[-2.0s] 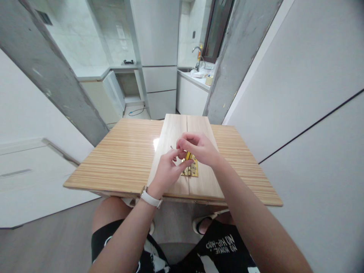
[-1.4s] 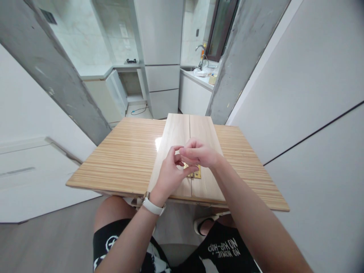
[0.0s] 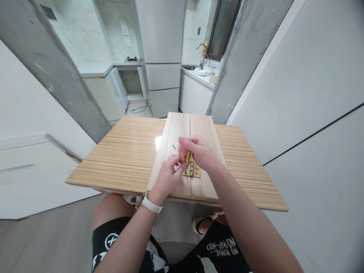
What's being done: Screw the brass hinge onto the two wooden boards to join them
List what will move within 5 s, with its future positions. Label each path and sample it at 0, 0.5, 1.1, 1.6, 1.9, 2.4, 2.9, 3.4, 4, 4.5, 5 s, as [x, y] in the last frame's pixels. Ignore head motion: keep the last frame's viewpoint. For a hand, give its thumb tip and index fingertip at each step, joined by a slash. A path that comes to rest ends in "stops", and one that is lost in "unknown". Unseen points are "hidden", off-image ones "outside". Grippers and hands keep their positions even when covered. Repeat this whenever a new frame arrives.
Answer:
left hand: [188, 163]/[188, 165] [190, 162]/[188, 157] [188, 165]/[190, 162] [190, 163]/[189, 164] [189, 163]/[189, 162] [189, 163]/[193, 162] [188, 163]/[188, 167] [188, 162]/[190, 163] [186, 164]/[188, 167] stops
right hand: [178, 138]/[184, 156] [175, 144]/[193, 158] [189, 132]/[189, 153] [179, 149]/[192, 160] [176, 141]/[194, 154] [186, 131]/[190, 153] [174, 143]/[183, 159] [174, 140]/[191, 155] [185, 134]/[185, 157] [174, 152]/[191, 163] [177, 134]/[187, 156]

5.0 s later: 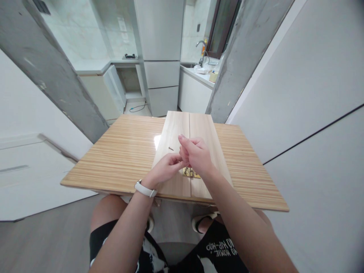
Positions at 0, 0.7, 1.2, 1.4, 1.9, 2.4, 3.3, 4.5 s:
right hand: [177, 134]/[188, 157] [178, 150]/[189, 165] [175, 139]/[191, 159] [177, 134]/[186, 157] [172, 145]/[182, 162] [172, 140]/[190, 158] [177, 153]/[191, 166] [174, 151]/[184, 167]

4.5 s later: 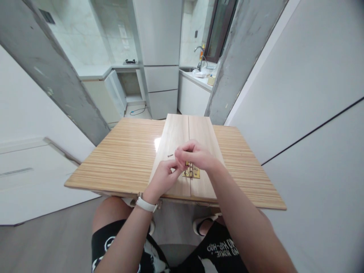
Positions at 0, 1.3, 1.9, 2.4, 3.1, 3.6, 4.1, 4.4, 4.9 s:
yellow and black screwdriver: [187, 163] [185, 160] [194, 159] [202, 157] [253, 184] [252, 188] [255, 181] [232, 166] [212, 162]
small metal screw: [170, 155] [170, 155] [170, 155] [171, 156] [186, 163] hidden hidden hidden hidden
left hand: [186, 166]/[185, 172] [185, 165]/[185, 171] [186, 163]/[186, 169] [170, 157]/[171, 153] [182, 162]/[182, 164] [195, 172]/[198, 176] [197, 171]/[203, 172] [198, 174]/[203, 169] [197, 175]/[202, 168]
right hand: [173, 151]/[183, 166] [172, 150]/[182, 164] [171, 140]/[184, 159] [205, 131]/[208, 149] [237, 171]/[244, 190] [236, 176]/[243, 194] [243, 166]/[247, 188] [246, 138]/[238, 162] [219, 135]/[217, 157]

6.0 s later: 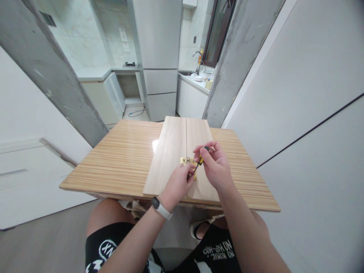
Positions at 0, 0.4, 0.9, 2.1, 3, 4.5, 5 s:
right hand: [202, 149]/[205, 149] [202, 149]/[199, 150] [205, 148]/[197, 151] [200, 151]/[200, 151] [203, 150]/[198, 149] [201, 153]/[196, 154] [198, 151]/[194, 154]

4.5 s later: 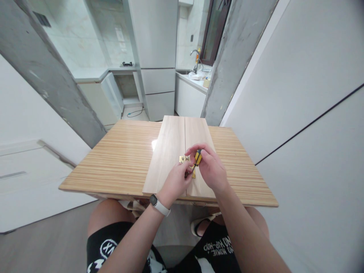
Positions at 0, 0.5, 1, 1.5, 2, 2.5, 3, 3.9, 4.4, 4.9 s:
left hand: [190, 174]/[195, 169] [190, 174]/[194, 170] [190, 175]/[194, 172] [190, 173]/[194, 170] [189, 170]/[195, 168] [195, 167]/[191, 171] [197, 165]/[197, 158] [196, 163]/[201, 159] [200, 165]/[199, 164] [196, 165]/[200, 160]
right hand: [198, 150]/[193, 152] [195, 149]/[191, 151] [189, 146]/[194, 160] [194, 138]/[195, 154] [186, 145]/[187, 159] [196, 153]/[186, 150] [192, 153]/[199, 155] [195, 154]/[191, 154] [189, 149]/[203, 158] [195, 154]/[185, 151]

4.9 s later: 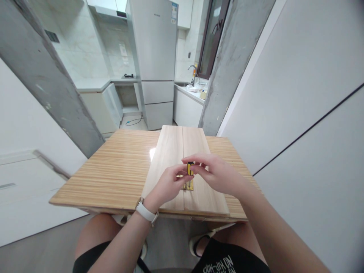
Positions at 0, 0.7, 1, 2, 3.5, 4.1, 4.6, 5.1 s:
right hand: [192, 167]/[183, 164] [190, 167]/[186, 164] [189, 165]/[190, 165] [192, 168]/[181, 166] [190, 167]/[183, 164] [189, 162]/[197, 170] [193, 173]/[182, 167] [187, 168]/[182, 162]

